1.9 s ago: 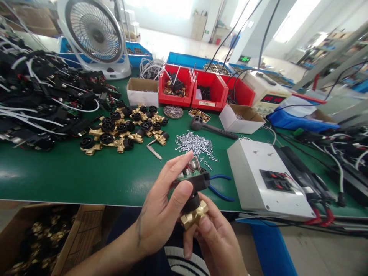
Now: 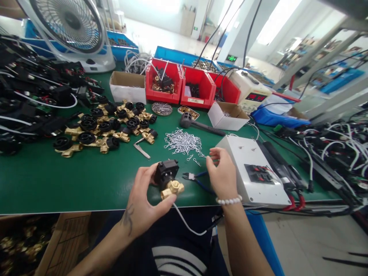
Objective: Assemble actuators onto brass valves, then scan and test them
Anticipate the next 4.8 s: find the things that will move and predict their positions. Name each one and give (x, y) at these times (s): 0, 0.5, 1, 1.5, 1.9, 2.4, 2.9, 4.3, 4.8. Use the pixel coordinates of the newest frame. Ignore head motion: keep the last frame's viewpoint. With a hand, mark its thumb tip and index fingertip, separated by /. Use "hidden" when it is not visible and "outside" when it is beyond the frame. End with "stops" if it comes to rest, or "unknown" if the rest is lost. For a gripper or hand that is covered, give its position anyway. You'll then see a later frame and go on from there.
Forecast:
brass valve with black actuator: (169, 179) (170, 180) (171, 179) (171, 180) (171, 180) (175, 183) stops
blue-handled pliers: (198, 179) (198, 179) (198, 179) (198, 179) (198, 179) (198, 179) (198, 179) (216, 188) (246, 178)
small silver clip pin: (197, 162) (197, 162) (197, 162) (197, 156) (197, 150) (187, 172) (172, 177) (174, 179) (176, 182)
left hand: (171, 192)/(163, 165) (171, 192)/(163, 164) (172, 192)/(164, 163) (171, 192)/(163, 163) (172, 194)/(164, 163) (175, 196)/(167, 164) (178, 198)/(170, 164) (177, 198)/(171, 163) (178, 202)/(174, 165)
right hand: (206, 158)/(207, 152) (205, 160)/(200, 154) (200, 149)/(199, 142) (199, 165)/(192, 160) (199, 148)/(198, 147) (192, 167)/(190, 167) (179, 174)/(173, 177) (215, 197)/(216, 184) (217, 184)/(208, 176)

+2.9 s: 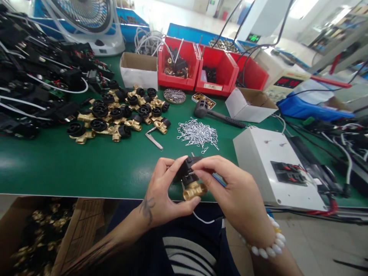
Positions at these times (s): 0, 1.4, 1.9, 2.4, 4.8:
blue-handled pliers: (219, 179) (237, 186) (289, 180) hidden hidden
small silver clip pin: (191, 172) (190, 174) (193, 177) (193, 177) (196, 179)
left hand: (193, 193)/(186, 157) (192, 193)/(188, 156) (194, 198)/(191, 159) (194, 197)/(190, 158) (194, 198)/(194, 160)
right hand: (198, 168)/(192, 172) (235, 196)/(237, 182) (243, 184)/(232, 173) unknown

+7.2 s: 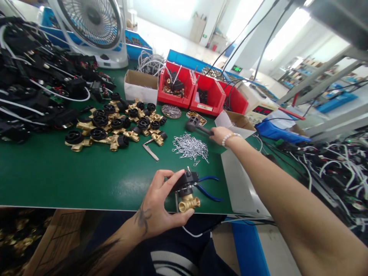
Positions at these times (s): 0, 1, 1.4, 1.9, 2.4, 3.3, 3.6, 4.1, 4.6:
brass valve with black actuator: (187, 192) (186, 192) (183, 193) (186, 193) (181, 194) (185, 191) (186, 191) (188, 200) (188, 194)
dark rubber mallet: (198, 127) (229, 181) (211, 191) (311, 169) (208, 195) (285, 182) (228, 184) (192, 174) (207, 167)
left hand: (186, 206)/(184, 171) (186, 204)/(182, 171) (186, 206)/(183, 172) (186, 206)/(184, 172) (186, 205)/(184, 172) (187, 206)/(184, 173) (187, 205)/(183, 173) (186, 205)/(184, 191) (189, 206)/(184, 192)
right hand: (205, 131)/(208, 130) (258, 216)/(257, 248) (249, 219)/(257, 252) (275, 209)/(265, 240) (247, 223)/(256, 251) (257, 214)/(261, 250) (227, 221)/(224, 223) (192, 209)/(187, 189) (215, 204)/(206, 196)

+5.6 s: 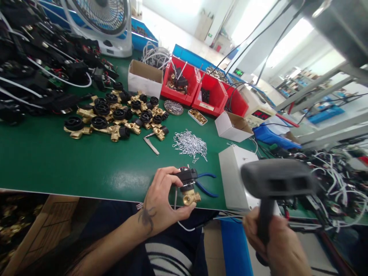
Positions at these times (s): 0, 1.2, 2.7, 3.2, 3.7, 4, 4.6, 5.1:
brass valve with black actuator: (189, 187) (185, 187) (186, 185) (184, 185) (186, 185) (186, 185) (186, 197) (186, 185)
dark rubber mallet: (276, 186) (210, 190) (243, 181) (210, 189) (265, 182) (224, 185) (185, 176) (255, 182)
left hand: (188, 199)/(181, 186) (186, 197)/(179, 187) (186, 197)/(180, 185) (185, 196)/(179, 186) (185, 196)/(179, 186) (185, 197)/(180, 184) (184, 199)/(184, 179) (186, 196)/(180, 185)
right hand: (258, 211)/(247, 236) (235, 211)/(242, 238) (240, 204)/(233, 215) (232, 211)/(237, 229) (245, 206)/(240, 221) (220, 210)/(220, 212) (191, 206)/(185, 181) (236, 202)/(228, 199)

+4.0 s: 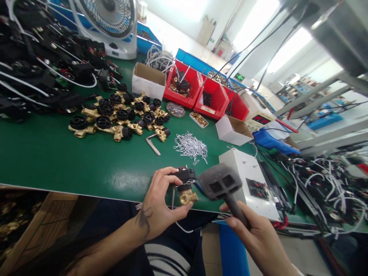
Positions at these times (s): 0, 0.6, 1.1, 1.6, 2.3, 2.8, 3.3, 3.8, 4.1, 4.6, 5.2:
brass valve with black actuator: (186, 186) (186, 198) (186, 186) (184, 187) (184, 186) (185, 186) (185, 186) (183, 187) (183, 186) (185, 186) (181, 184)
dark rubber mallet: (223, 187) (186, 177) (254, 185) (208, 186) (207, 187) (231, 184) (259, 181) (206, 189) (206, 187) (248, 180) (203, 192)
right hand: (219, 212)/(220, 214) (191, 207)/(185, 182) (235, 204)/(227, 201) (227, 207)/(233, 225) (227, 208)/(230, 223) (229, 205)/(231, 219) (234, 203)/(232, 217) (219, 206)/(225, 219) (221, 206)/(225, 219) (229, 201)/(233, 217) (214, 208)/(219, 219)

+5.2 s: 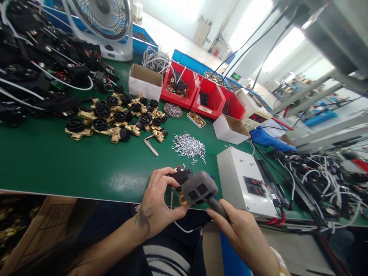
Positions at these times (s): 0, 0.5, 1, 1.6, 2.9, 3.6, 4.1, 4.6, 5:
brass valve with black actuator: (181, 184) (184, 187) (180, 183) (187, 198) (185, 189) (184, 189) (181, 189) (184, 188) (184, 189)
dark rubber mallet: (202, 191) (257, 181) (200, 191) (189, 184) (253, 189) (254, 186) (203, 191) (226, 185) (235, 185)
left hand: (184, 197)/(178, 187) (184, 197)/(178, 187) (183, 197)/(179, 187) (185, 197)/(184, 177) (185, 198)/(179, 188) stops
right hand: (214, 206)/(219, 218) (226, 199)/(229, 214) (209, 205)/(214, 215) (186, 202)/(185, 192) (241, 198)/(230, 225) (236, 194)/(229, 222) (217, 198)/(223, 225) (231, 192)/(228, 220) (233, 193)/(228, 221)

